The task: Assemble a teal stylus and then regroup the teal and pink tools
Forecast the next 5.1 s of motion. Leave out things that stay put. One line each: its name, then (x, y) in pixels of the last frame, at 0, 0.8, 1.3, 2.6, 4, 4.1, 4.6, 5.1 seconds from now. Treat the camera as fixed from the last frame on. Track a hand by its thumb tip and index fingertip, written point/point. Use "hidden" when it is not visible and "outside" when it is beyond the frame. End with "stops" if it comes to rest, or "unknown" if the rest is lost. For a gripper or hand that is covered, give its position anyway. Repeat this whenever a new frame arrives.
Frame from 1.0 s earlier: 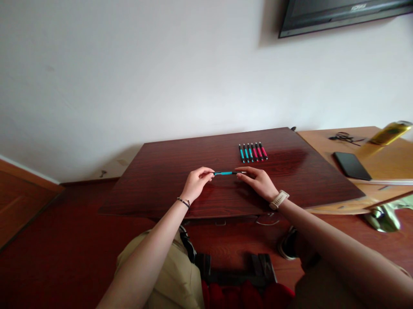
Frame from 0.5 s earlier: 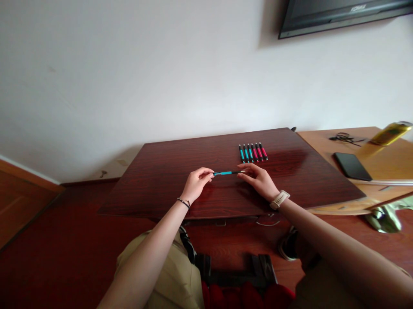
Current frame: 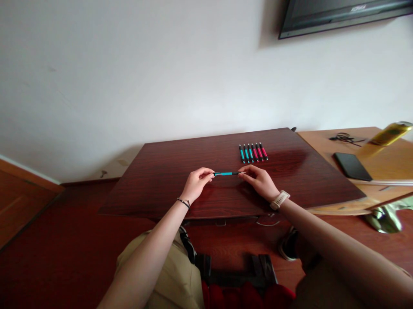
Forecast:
right hand: (240, 175)/(240, 173) (243, 171)/(242, 174) (244, 169)/(244, 178) (242, 171)/(242, 177) (242, 172)/(241, 175) (242, 172)/(241, 176) (242, 171)/(245, 185) (242, 171)/(242, 179)

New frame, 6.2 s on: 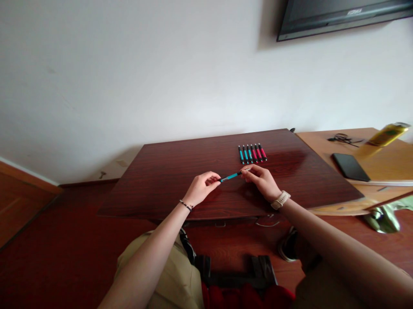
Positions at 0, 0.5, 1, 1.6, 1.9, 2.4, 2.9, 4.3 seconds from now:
teal stylus: (230, 177) (241, 178) (236, 179) (234, 174) (233, 170) (234, 155) (239, 150) (236, 153)
left hand: (220, 183)/(222, 180) (242, 201)/(242, 181) (235, 182)/(233, 175) (236, 169)/(234, 170) (239, 176)/(238, 175) (237, 161)/(234, 162) (241, 155)/(238, 157) (282, 221)/(287, 201)
right hand: (243, 172)/(242, 173) (242, 172)/(238, 174) (235, 183)/(237, 190) (237, 191)/(238, 182) (240, 186)/(239, 182) (239, 185)/(237, 183) (239, 185)/(236, 184) (221, 200)/(225, 190)

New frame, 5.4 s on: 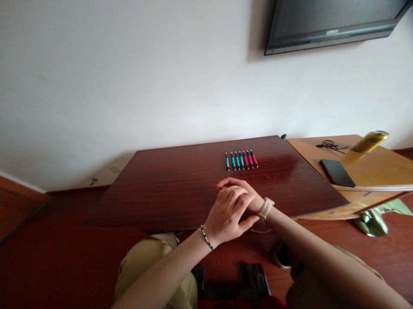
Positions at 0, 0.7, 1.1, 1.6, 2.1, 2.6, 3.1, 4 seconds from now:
left hand: (261, 220)/(257, 200) (255, 215)/(248, 216) (256, 208)/(253, 218) (255, 209)/(256, 218) (255, 212)/(251, 213) (256, 216)/(256, 217) (256, 214)/(252, 210) (256, 210)/(255, 205)
right hand: (223, 183)/(220, 180) (237, 168)/(235, 168) (238, 168)/(235, 167) (237, 171)/(233, 169) (241, 168)/(237, 168) (248, 167)/(242, 167) stops

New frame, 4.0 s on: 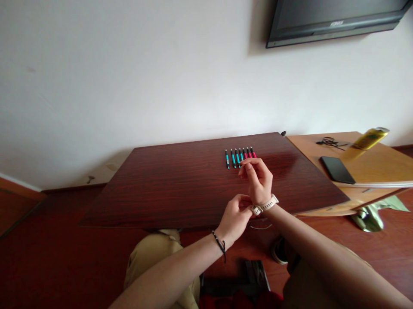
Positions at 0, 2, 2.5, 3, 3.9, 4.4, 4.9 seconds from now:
teal stylus: (227, 159) (227, 159) (227, 159) (227, 159) (228, 158) (190, 163) (142, 172)
left hand: (258, 208)/(256, 203) (254, 223)/(264, 212) (243, 210)/(247, 198) (248, 202)/(249, 201) (233, 164)/(225, 165) (190, 169)/(188, 172) (144, 177)/(142, 179)
right hand: (249, 165)/(243, 165) (224, 214)/(220, 207) (220, 218)/(213, 215) unknown

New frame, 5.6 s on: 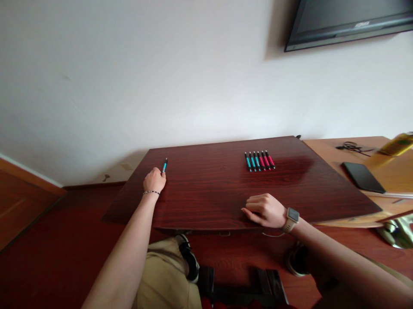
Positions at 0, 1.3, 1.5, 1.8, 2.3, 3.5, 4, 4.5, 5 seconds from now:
teal stylus: (248, 161) (249, 159) (246, 160) (234, 159) (166, 165) (167, 166) (168, 167) (168, 167) (170, 164)
left hand: (164, 173)/(161, 175) (249, 169)/(252, 166) (243, 166)/(246, 167) (228, 163)/(231, 165) (164, 170)/(166, 170) (167, 172)/(169, 172) (168, 175)/(161, 174) (165, 174)/(161, 173) (175, 169)/(171, 166)

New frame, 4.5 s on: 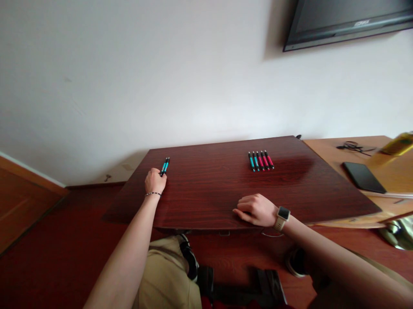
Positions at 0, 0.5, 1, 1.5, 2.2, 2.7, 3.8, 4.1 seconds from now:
teal stylus: (252, 161) (252, 161) (252, 161) (250, 160) (169, 164) stops
left hand: (164, 174)/(160, 173) (173, 169)/(170, 166) (250, 175)/(254, 167) (248, 167)/(251, 169) (168, 170)/(170, 168) (169, 170)/(171, 170) (171, 175)/(165, 175) (184, 173)/(181, 173)

